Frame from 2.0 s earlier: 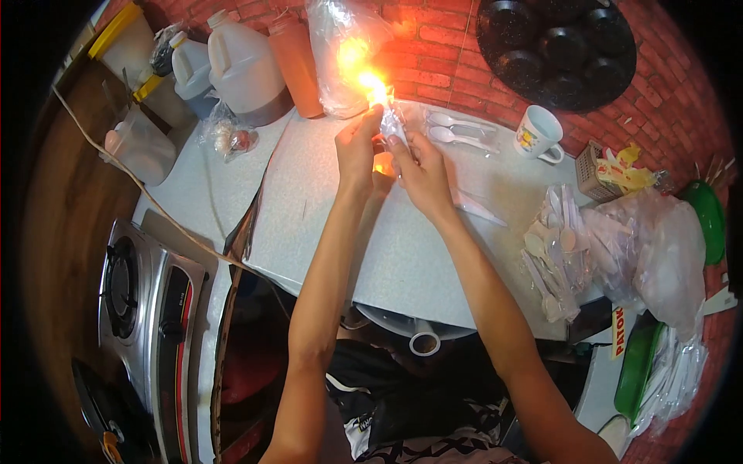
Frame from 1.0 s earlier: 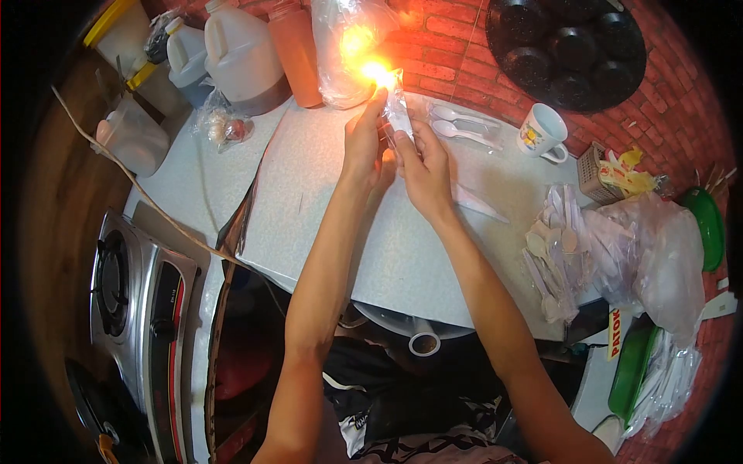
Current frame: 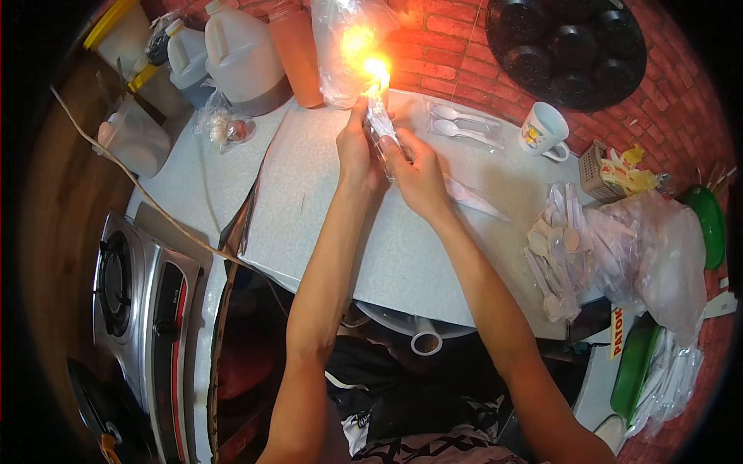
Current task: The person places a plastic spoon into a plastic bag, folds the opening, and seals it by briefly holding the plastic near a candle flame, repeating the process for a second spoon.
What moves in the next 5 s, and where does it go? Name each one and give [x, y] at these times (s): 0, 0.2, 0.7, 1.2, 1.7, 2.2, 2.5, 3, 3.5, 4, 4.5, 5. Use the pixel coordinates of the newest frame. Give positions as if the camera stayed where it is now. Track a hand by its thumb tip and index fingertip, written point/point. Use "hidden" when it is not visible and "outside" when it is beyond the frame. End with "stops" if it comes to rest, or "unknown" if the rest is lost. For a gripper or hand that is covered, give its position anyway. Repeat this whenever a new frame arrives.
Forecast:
clear plastic packet with white spoon and napkin: [381, 125] [378, 126] [383, 126] [380, 128] [388, 124] [382, 124] [384, 124] [392, 119] [375, 128] [383, 151] [489, 175] [497, 181]
left hand: [357, 99]/[378, 104] [355, 101]/[376, 104] [362, 95]/[381, 101] [356, 96]/[382, 105] [369, 90]/[391, 103] [363, 95]/[381, 99] [364, 93]/[384, 98] [374, 89]/[396, 100] [354, 92]/[374, 103] [373, 111]/[380, 128] [495, 164]/[489, 169] [493, 179]/[484, 179]
right hand: [384, 139]/[377, 140] [383, 141]/[378, 142] [385, 137]/[378, 133] [383, 139]/[378, 134] [388, 136]/[385, 122] [385, 138]/[379, 131] [387, 136]/[383, 131] [388, 137]/[388, 126] [380, 142]/[378, 135] [440, 119]/[424, 119] [545, 165]/[530, 164] [525, 178]/[522, 158]

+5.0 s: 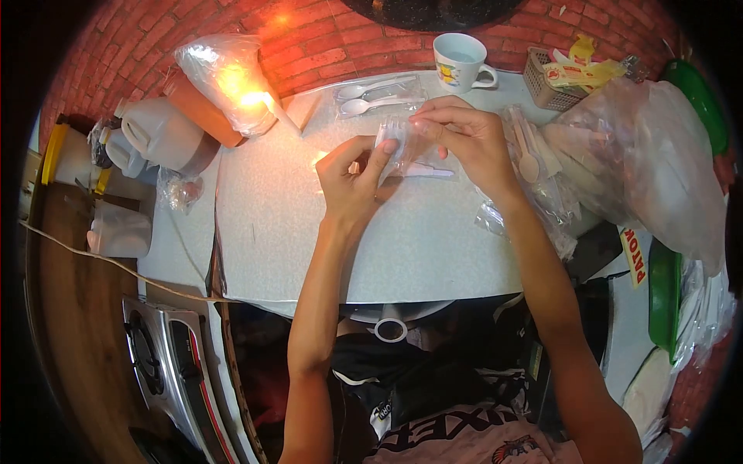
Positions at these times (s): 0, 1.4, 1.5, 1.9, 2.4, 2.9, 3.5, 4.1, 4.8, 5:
clear plastic packet with white spoon and napkin: [395, 144] [402, 149] [405, 149] [410, 153] [406, 156] [413, 156] [404, 152] [434, 168] [426, 128] [391, 90]
left hand: [391, 143]/[387, 147] [402, 153]/[390, 155] [403, 154]/[392, 156] [412, 159]/[399, 158] [411, 161]/[398, 158] [416, 164]/[403, 162] [403, 155]/[392, 156] [398, 154]/[403, 150] [325, 148]/[332, 143] [348, 150]/[349, 144]
right hand: [420, 128]/[413, 107] [419, 135]/[413, 123] [418, 133]/[411, 120] [418, 136]/[409, 129] [418, 138]/[406, 120] [418, 144]/[409, 117] [423, 135]/[417, 130] [451, 97]/[439, 98] [421, 128]/[435, 119] [400, 102]/[405, 83]

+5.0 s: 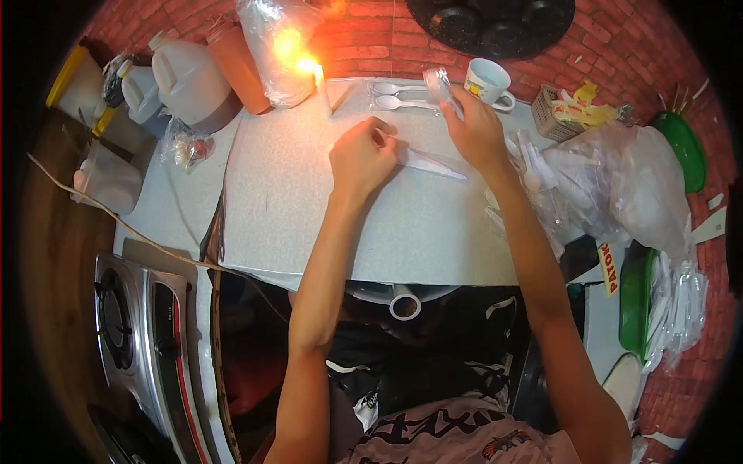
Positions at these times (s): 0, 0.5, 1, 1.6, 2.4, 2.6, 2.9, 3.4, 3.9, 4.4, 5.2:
clear plastic packet with white spoon and napkin: [443, 93] [424, 93] stops
clear plastic packet with white spoon and napkin: [425, 164] [423, 150] [419, 137] [418, 126] [403, 138] [406, 141] [408, 139] [422, 153] stops
left hand: [386, 136]/[385, 131] [398, 136]/[403, 132] [392, 117]/[390, 111] [375, 105]/[407, 124] [387, 108]/[400, 100] [402, 115]/[414, 109] [411, 120]/[416, 109] [421, 132]/[428, 122] [439, 159]/[437, 125] [445, 158]/[446, 129] [442, 156]/[438, 153]
right hand: [442, 105]/[448, 91] [458, 124]/[458, 123] [462, 145]/[460, 141] [467, 131]/[463, 130] [464, 141]/[447, 132] [471, 136]/[452, 139] [478, 140]/[458, 143] [444, 149]/[444, 149] [450, 147]/[450, 147] [457, 146]/[453, 148] [452, 147]/[446, 148]

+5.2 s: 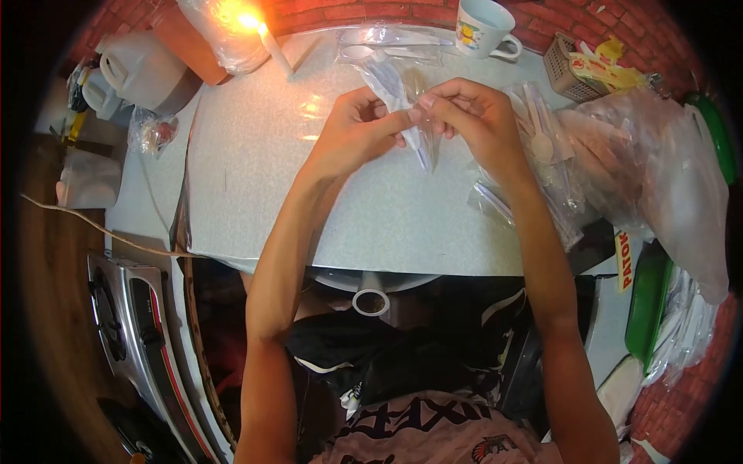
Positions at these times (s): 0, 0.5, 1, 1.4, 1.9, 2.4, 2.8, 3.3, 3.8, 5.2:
clear plastic packet with white spoon and napkin: [402, 110] [415, 106] [420, 103] [396, 96] [399, 99] [399, 101] [402, 102] [386, 101] [393, 102] [415, 132]
left hand: [415, 114]/[413, 110] [399, 95]/[413, 97] [412, 102]/[416, 99] [391, 84]/[404, 77] [388, 83]/[404, 79] [391, 82]/[409, 81] [391, 83]/[409, 87] [373, 80]/[390, 78] [379, 81]/[397, 81] [403, 109]/[419, 96]
right hand: [427, 103]/[421, 104] [428, 99]/[426, 97] [428, 104]/[428, 96] [430, 99]/[424, 103] [426, 99]/[412, 96] [433, 100]/[419, 99] [437, 99]/[421, 107] [434, 102]/[414, 88] [430, 107]/[417, 104] [429, 113]/[423, 127]

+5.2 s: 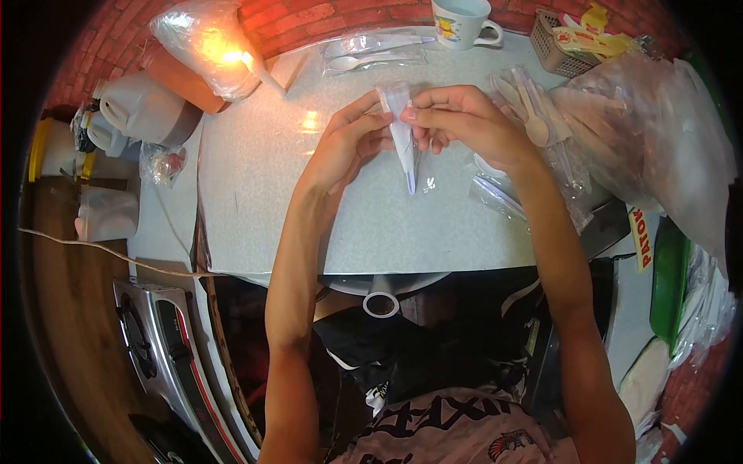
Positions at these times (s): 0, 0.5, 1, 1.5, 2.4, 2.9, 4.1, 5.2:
clear plastic packet with white spoon and napkin: [402, 135] [390, 138] [403, 154] [404, 163] [408, 154] [405, 150] [390, 141] [403, 141]
left hand: [387, 115]/[403, 98] [372, 93]/[386, 89] [394, 103]/[402, 112] [379, 103]/[400, 106] [395, 136]/[395, 93] [385, 135]/[386, 86] [389, 113]/[389, 82] [369, 93]/[391, 79]
right hand: [411, 115]/[408, 129] [404, 125]/[399, 125] [419, 103]/[406, 111] [408, 112]/[413, 132] [412, 111]/[409, 127] [406, 125]/[409, 138] [401, 119]/[404, 106] [396, 121]/[394, 129]

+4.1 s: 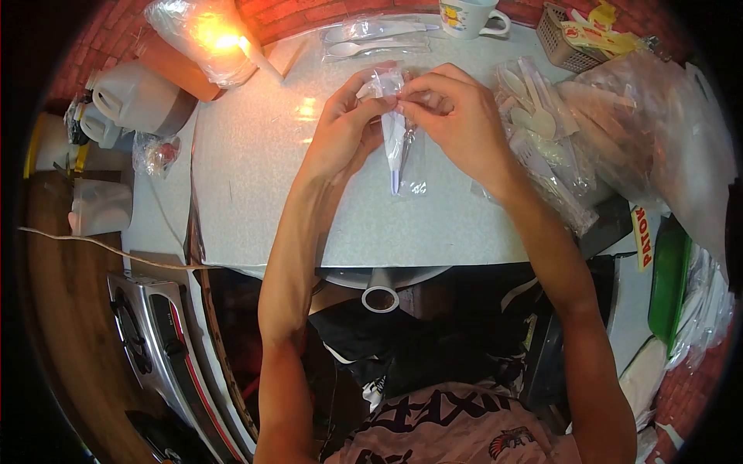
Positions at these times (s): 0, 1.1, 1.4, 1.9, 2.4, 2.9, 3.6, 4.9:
clear plastic packet with white spoon and napkin: [392, 129] [407, 130] [400, 133] [404, 133] [373, 102] [332, 93] [277, 112] [268, 84]
left hand: [392, 100]/[393, 68] [372, 78]/[395, 65] [364, 75]/[394, 80] [372, 74]/[397, 73] [309, 61]/[346, 51] [295, 65]/[329, 61] [248, 77]/[275, 65] [249, 68]/[284, 58]
right hand: [405, 106]/[408, 93] [399, 108]/[397, 117] [393, 119]/[390, 123] [392, 107]/[391, 119] [376, 107]/[375, 120] [347, 66]/[352, 43] [194, 176]/[232, 187] [279, 121]/[282, 115]

